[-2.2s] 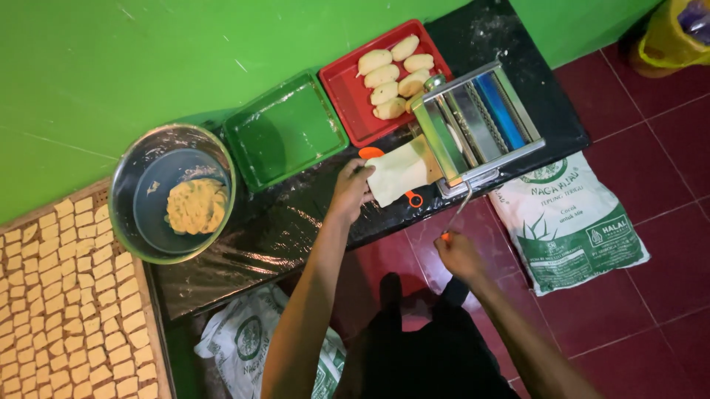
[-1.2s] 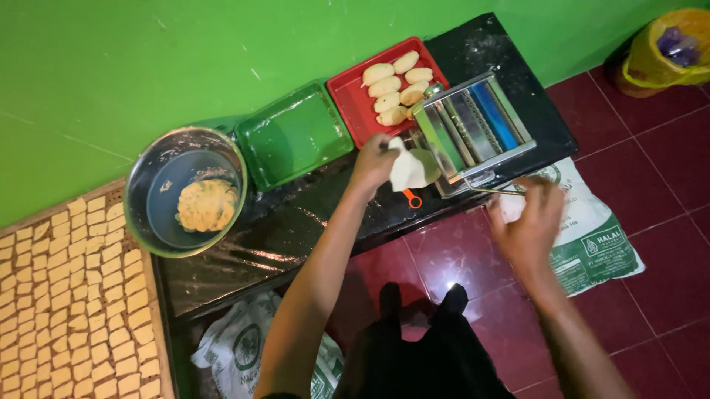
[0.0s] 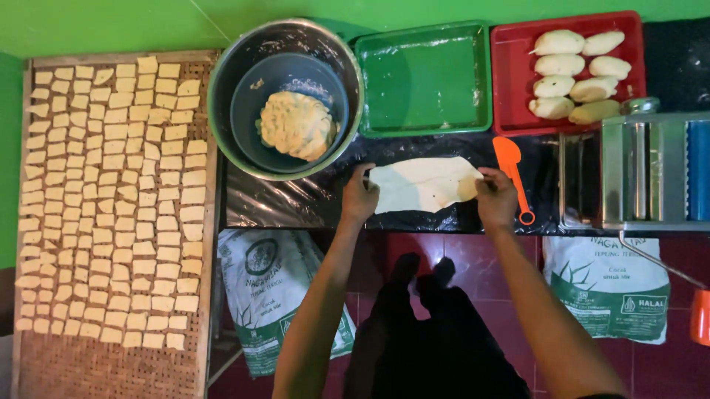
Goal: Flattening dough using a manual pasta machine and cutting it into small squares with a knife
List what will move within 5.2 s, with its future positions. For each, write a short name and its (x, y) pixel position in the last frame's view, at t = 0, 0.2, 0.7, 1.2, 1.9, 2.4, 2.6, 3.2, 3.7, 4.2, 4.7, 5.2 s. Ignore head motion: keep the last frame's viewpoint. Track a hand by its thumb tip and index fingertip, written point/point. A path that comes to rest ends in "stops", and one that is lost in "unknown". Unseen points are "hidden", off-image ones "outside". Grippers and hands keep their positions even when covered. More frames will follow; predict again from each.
orange plastic spatula knife: (513, 175) (513, 175) (512, 178) (509, 185) (520, 188) (497, 174) (487, 176) (409, 188) (393, 186) (400, 188) (405, 190) (422, 196)
flattened dough sheet: (425, 184) (425, 184) (425, 193) (429, 197) (433, 201) (427, 197) (423, 198) (426, 189) (428, 186) (434, 189) (433, 189) (432, 195)
left hand: (374, 189)/(374, 168) (375, 190)/(377, 164) (462, 231)/(450, 202) (468, 215)/(468, 211) (481, 215)/(478, 216) (477, 219)/(475, 213) (480, 241)/(475, 212) (459, 230)/(448, 205) (383, 211)/(367, 179) (391, 211)/(382, 183) stops
right hand: (480, 181)/(482, 170) (481, 181)/(480, 169) (504, 203)/(519, 187) (490, 199)/(514, 193) (505, 206)/(509, 202) (486, 193)/(495, 185) (482, 192)/(492, 186) (423, 189)/(431, 189) (405, 185)/(398, 185) (406, 189)/(396, 187) (415, 192)/(402, 189) (434, 197)/(423, 195)

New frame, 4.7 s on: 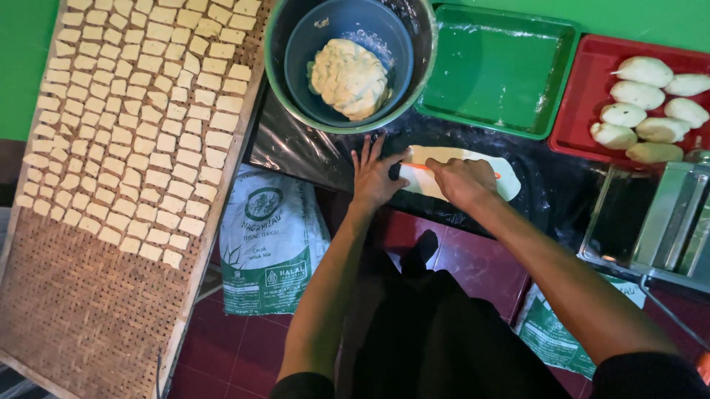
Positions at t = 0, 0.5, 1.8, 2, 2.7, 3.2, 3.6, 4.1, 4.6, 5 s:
orange plastic spatula knife: (433, 167) (448, 177) (539, 214) (561, 214) (515, 185) (537, 196) (558, 198) (462, 212) (432, 194) (434, 193)
flattened dough sheet: (458, 174) (455, 180) (449, 191) (443, 190) (443, 183) (449, 166) stops
tapered dough strip: hidden hidden hidden hidden (438, 200) (455, 211) (471, 215) (476, 208) (469, 200) (471, 196)
left hand: (406, 185)/(407, 153) (405, 189)/(404, 155) (398, 190)/(390, 184) (391, 189)/(382, 182) (387, 186)/(385, 177) (404, 194)/(406, 187) (415, 210)/(416, 199) (420, 208)/(425, 192) (414, 207)/(421, 190) (411, 213)/(427, 186)
right hand: (441, 171)/(427, 165) (459, 183)/(446, 177) (544, 223)/(526, 205) (575, 224)/(562, 210) (492, 206)/(503, 203) (516, 215)/(523, 213) (543, 213)/(557, 216) (463, 242)/(469, 227) (437, 220)/(443, 192) (436, 216)/(445, 190)

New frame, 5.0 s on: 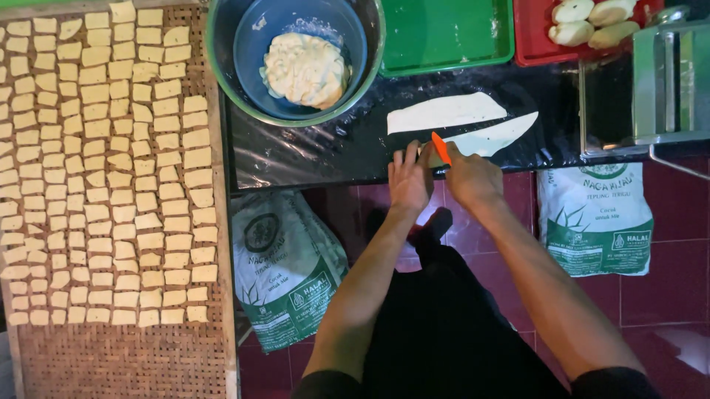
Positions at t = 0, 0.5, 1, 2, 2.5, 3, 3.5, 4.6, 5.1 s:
orange plastic spatula knife: (442, 150) (454, 178) (466, 155) (463, 165) (484, 186) (476, 147) (473, 155) (488, 148) (476, 144)
tapered dough strip: (477, 141) (477, 148) (483, 149) (488, 156) (483, 154) (474, 148) (476, 148) (465, 156) (465, 153)
left hand: (424, 178)/(432, 147) (430, 179)/(431, 153) (445, 176)/(443, 155) (451, 179)/(449, 157) (446, 175)/(445, 156) (453, 167)/(453, 146) (456, 168)/(456, 147) (464, 167)/(465, 148) (467, 167)/(466, 149)
right hand: (451, 171)/(451, 144) (465, 195)/(461, 172) (478, 171)/(471, 147) (478, 182)/(472, 171) (494, 200)/(480, 183) (488, 160)/(482, 140) (488, 166)/(482, 151) (501, 161)/(489, 146) (496, 156)/(484, 145)

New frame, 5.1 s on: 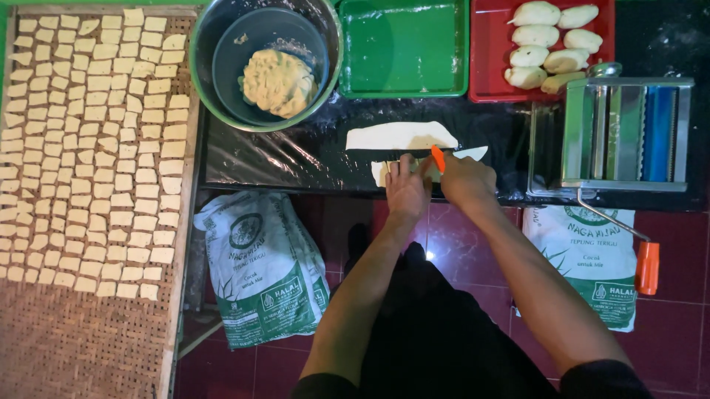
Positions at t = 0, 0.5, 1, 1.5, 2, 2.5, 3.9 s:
orange plastic spatula knife: (438, 160) (446, 177) (466, 183) (450, 161) (454, 170) (468, 183) (480, 194)
tapered dough strip: (428, 167) (432, 168) (430, 172) (425, 170) (426, 170) (419, 170) (409, 172)
left hand: (429, 180)/(430, 163) (433, 185)/(430, 163) (431, 184)/(432, 162) (436, 181)/(436, 163) (439, 183)/(438, 163) (443, 181)/(440, 161) (443, 170)/(449, 157)
right hand: (454, 171)/(448, 161) (460, 189)/(454, 183) (478, 201)/(472, 189) (461, 176)/(455, 161) (469, 179)/(466, 173) (477, 201)/(473, 193) (488, 217)/(490, 198)

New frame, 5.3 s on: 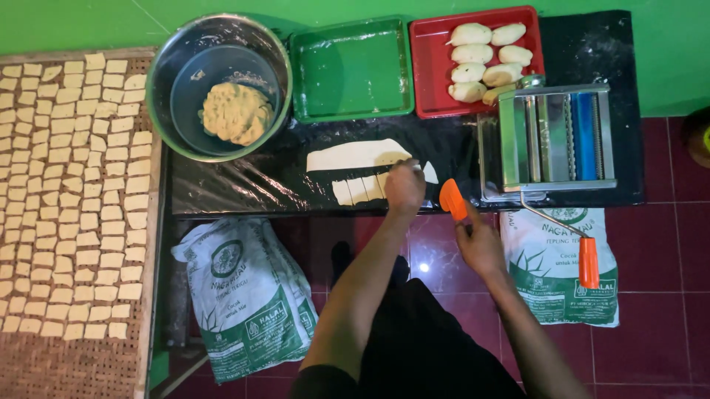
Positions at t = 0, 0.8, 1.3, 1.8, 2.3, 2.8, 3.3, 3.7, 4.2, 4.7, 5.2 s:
orange plastic spatula knife: (455, 202) (349, 165) (330, 159) (337, 160) (338, 178) (338, 161) (351, 156) (348, 154) (348, 153) (356, 162) (353, 182)
left hand: (416, 172)/(419, 165) (332, 176)/(328, 157) (329, 178)/(333, 164) (326, 179)/(333, 162) (325, 178)/(332, 163) (338, 175)/(337, 156) (337, 173)/(344, 162) (338, 173)/(344, 164) (337, 172)/(342, 166) (340, 175)/(341, 165) (341, 175)/(342, 158)
right hand: (457, 228)/(461, 205) (358, 187)/(357, 159) (336, 175)/(341, 152) (339, 174)/(348, 157) (341, 193)/(350, 175) (344, 176)/(349, 156) (354, 170)/(360, 153) (353, 167)/(359, 150) (352, 166)/(358, 149) (358, 174)/(367, 159) (355, 195)/(362, 178)

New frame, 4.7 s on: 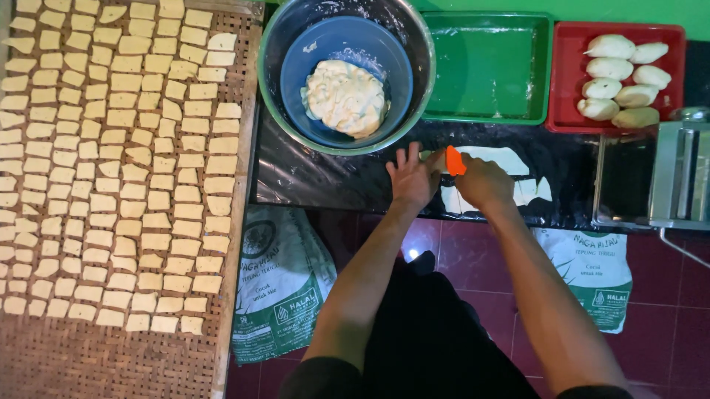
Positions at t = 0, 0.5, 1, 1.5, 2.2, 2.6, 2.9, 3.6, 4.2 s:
orange plastic spatula knife: (455, 162) (453, 184) (467, 157) (468, 157) (473, 189) (495, 165) (491, 160) (483, 169) (488, 193)
left hand: (438, 174)/(437, 162) (437, 174)/(438, 154) (446, 175)/(446, 153) (450, 176)/(454, 157) (453, 181)/(455, 157) (456, 178)/(458, 156) (461, 178)/(467, 155) stops
right hand: (460, 176)/(465, 159) (459, 200)/(461, 180) (477, 174)/(474, 154) (474, 171)/(472, 158) (483, 201)/(481, 195) (508, 181)/(501, 161) (500, 176)/(496, 157) (497, 175)/(501, 186) (500, 201)/(491, 189)

